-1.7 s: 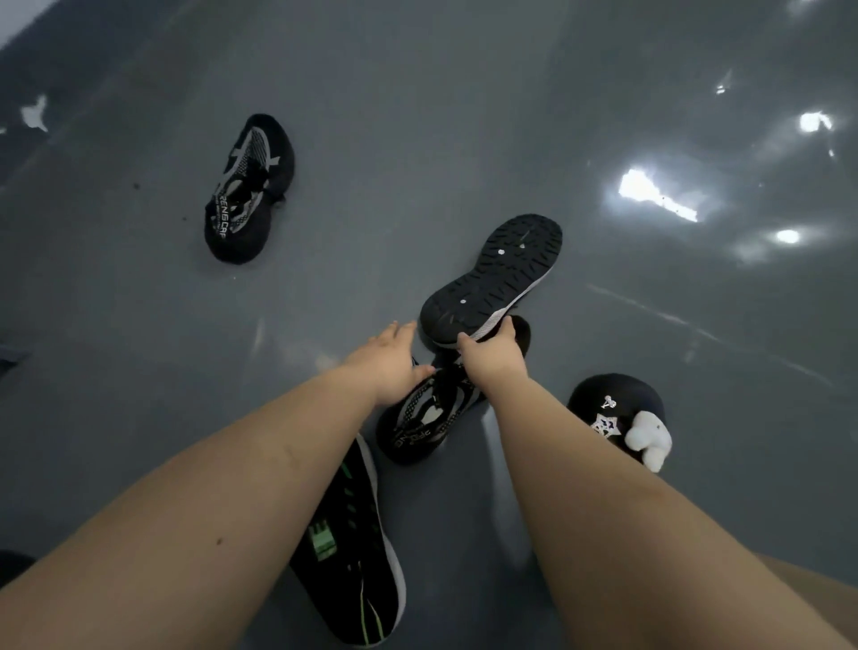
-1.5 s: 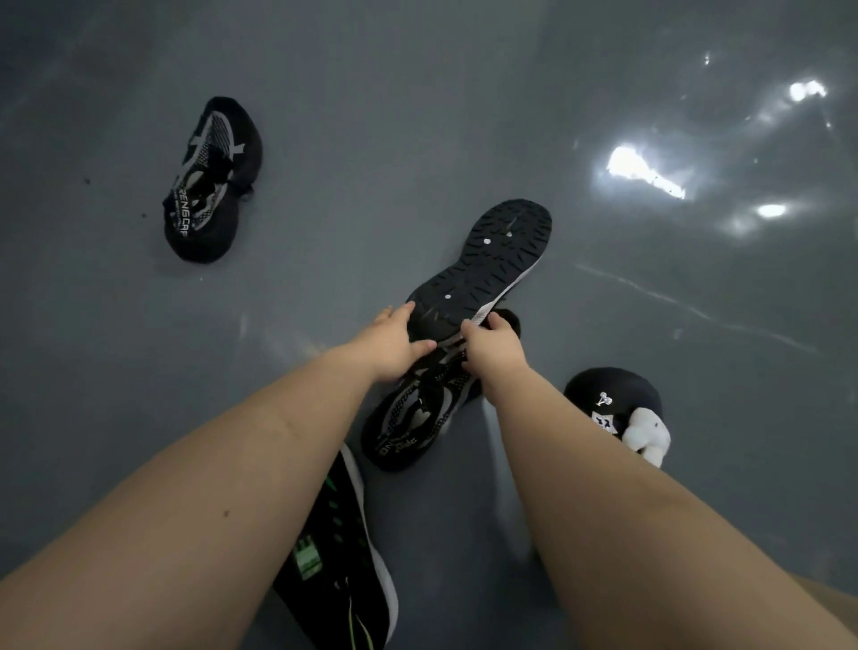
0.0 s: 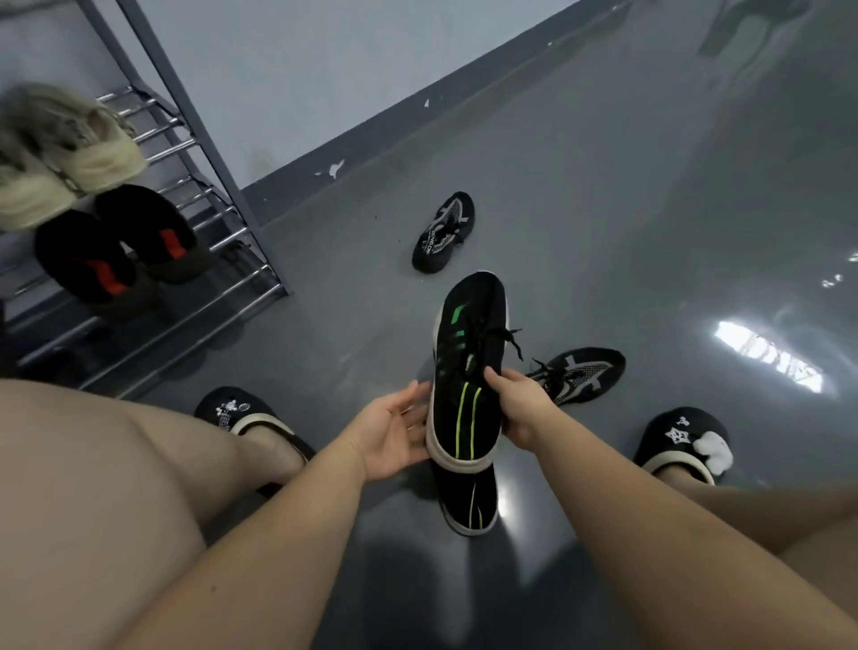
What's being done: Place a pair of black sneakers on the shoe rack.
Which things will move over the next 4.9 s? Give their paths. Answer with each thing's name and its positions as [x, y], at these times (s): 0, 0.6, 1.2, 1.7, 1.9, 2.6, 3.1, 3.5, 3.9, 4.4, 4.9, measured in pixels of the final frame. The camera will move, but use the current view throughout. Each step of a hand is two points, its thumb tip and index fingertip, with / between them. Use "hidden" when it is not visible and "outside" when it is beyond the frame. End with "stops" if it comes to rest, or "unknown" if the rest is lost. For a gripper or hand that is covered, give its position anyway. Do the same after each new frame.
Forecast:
black sneaker with green stripes: [468, 371] [437, 428] [389, 442] [387, 441] [386, 439] [364, 441] [262, 435] [235, 407] [184, 393] [159, 368] [66, 391]
black sneaker with green stripes: [468, 499] [468, 499] [460, 445] [455, 447] [453, 444] [449, 420] [372, 379] [335, 364] [276, 362] [233, 336] [173, 366]
left hand: [428, 389]/[448, 391] [423, 452]/[430, 439] [380, 478]/[381, 466] [380, 481]/[379, 468] [377, 477]/[377, 463] [355, 458]/[364, 444] [265, 448]/[271, 436] [239, 429]/[249, 418] [192, 418]/[205, 407] [168, 390]/[180, 381] [69, 409]/[91, 403]
right hand: [482, 371]/[472, 375] [468, 429]/[466, 418] [476, 441]/[490, 434] [472, 469]/[475, 469] [460, 473]/[474, 459] [485, 432]/[467, 423] [424, 385]/[401, 382] [384, 364]/[363, 366] [320, 356]/[304, 359] [268, 326]/[256, 331] [209, 352]/[190, 357]

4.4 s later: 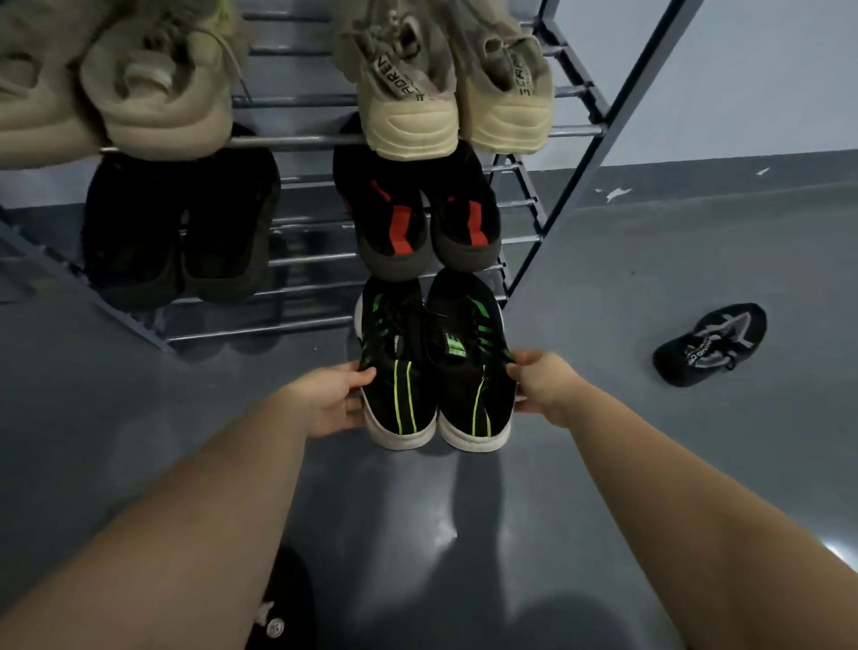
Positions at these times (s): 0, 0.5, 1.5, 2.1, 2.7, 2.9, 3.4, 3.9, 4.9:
black sneaker with green stripes: [395, 362] [313, 345] [218, 352] [208, 356] [207, 338] [206, 336] [206, 337] [201, 332] hidden
black sneaker with green stripes: [471, 359] [398, 356] [290, 338] [282, 347] [269, 329] [272, 331] [272, 329] [263, 323] hidden
left hand: [378, 377]/[389, 368] [293, 350]/[311, 352] [197, 339]/[211, 337] [214, 399]/[215, 377] [203, 354]/[208, 342] [200, 348]/[200, 342] [198, 349]/[196, 344] [291, 392]/[278, 382] outside/[845, 476]
right hand: [512, 371]/[490, 363] [439, 361]/[416, 354] [317, 317]/[315, 309] [302, 385]/[311, 360] [281, 338]/[293, 327] [285, 343]/[293, 333] [285, 341]/[303, 328] [299, 363]/[321, 318] [848, 613]/[847, 528]

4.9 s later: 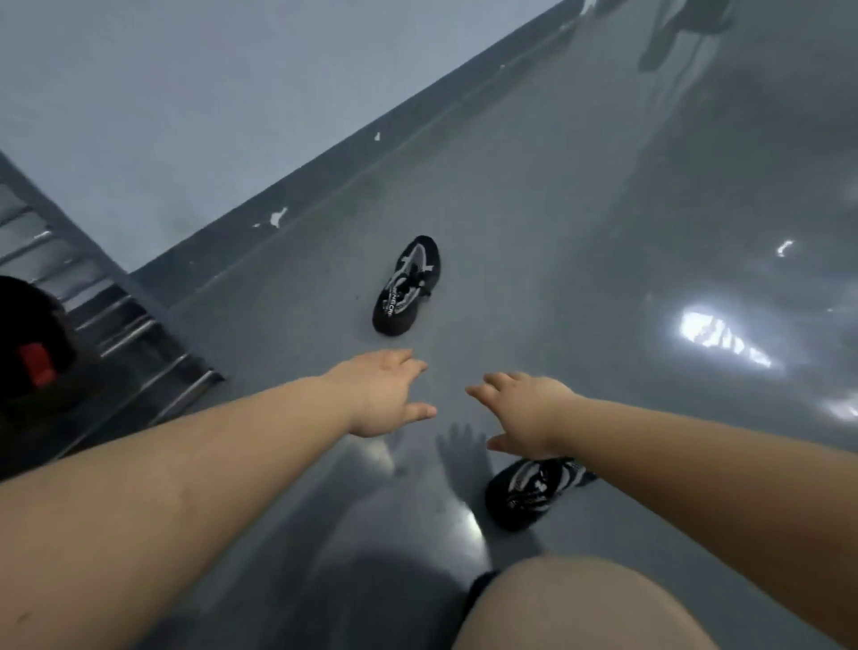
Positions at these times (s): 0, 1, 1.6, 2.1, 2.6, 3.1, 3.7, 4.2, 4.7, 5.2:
black sneaker with gray pattern: [534, 489] [552, 466] [431, 439] [327, 413] [325, 411] [325, 408] [326, 410] [326, 416] [222, 472] [53, 572]
black sneaker with gray pattern: [406, 284] [406, 284] [406, 284] [406, 284] [403, 287] [388, 378] [393, 400] [390, 398] [311, 425] [240, 442]
left hand: [438, 404]/[430, 351] [530, 460]/[514, 465] [409, 438]/[410, 447] [304, 413]/[310, 432] [310, 410]/[320, 425] [312, 411]/[320, 424] [330, 446]/[324, 426] [327, 456]/[323, 435] [231, 515]/[242, 496] [112, 602]/[119, 572]
right hand: [482, 441]/[467, 379] [602, 421]/[611, 427] [459, 368]/[461, 374] [373, 337]/[383, 309] [391, 326]/[393, 316] [394, 452]/[391, 440] [403, 424]/[415, 428] [400, 430]/[407, 418] [329, 455]/[327, 444] [245, 460]/[229, 468]

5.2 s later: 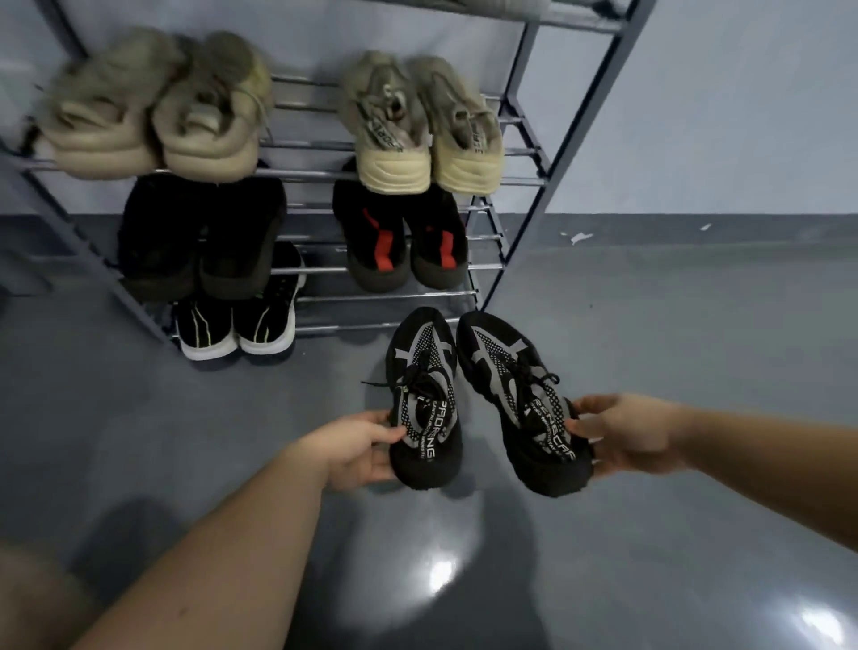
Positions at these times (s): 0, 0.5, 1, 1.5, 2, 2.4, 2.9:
black sneaker with gray pattern: [424, 398] [365, 400] [374, 357] [363, 334] [383, 324] stops
black sneaker with gray pattern: [524, 402] [439, 411] [438, 365] [419, 341] [431, 329] [423, 315] [422, 315]
left hand: [408, 438]/[419, 422] [353, 448]/[355, 421] [364, 392]/[365, 374] [352, 354]/[360, 341] [372, 324]/[372, 319] [366, 307]/[366, 303] [365, 304]/[360, 306]
right hand: [561, 429]/[547, 425] [458, 453]/[451, 440] [457, 396]/[451, 387] [432, 352]/[425, 349] [441, 327]/[434, 325] [434, 301]/[431, 303] [432, 298]/[433, 301]

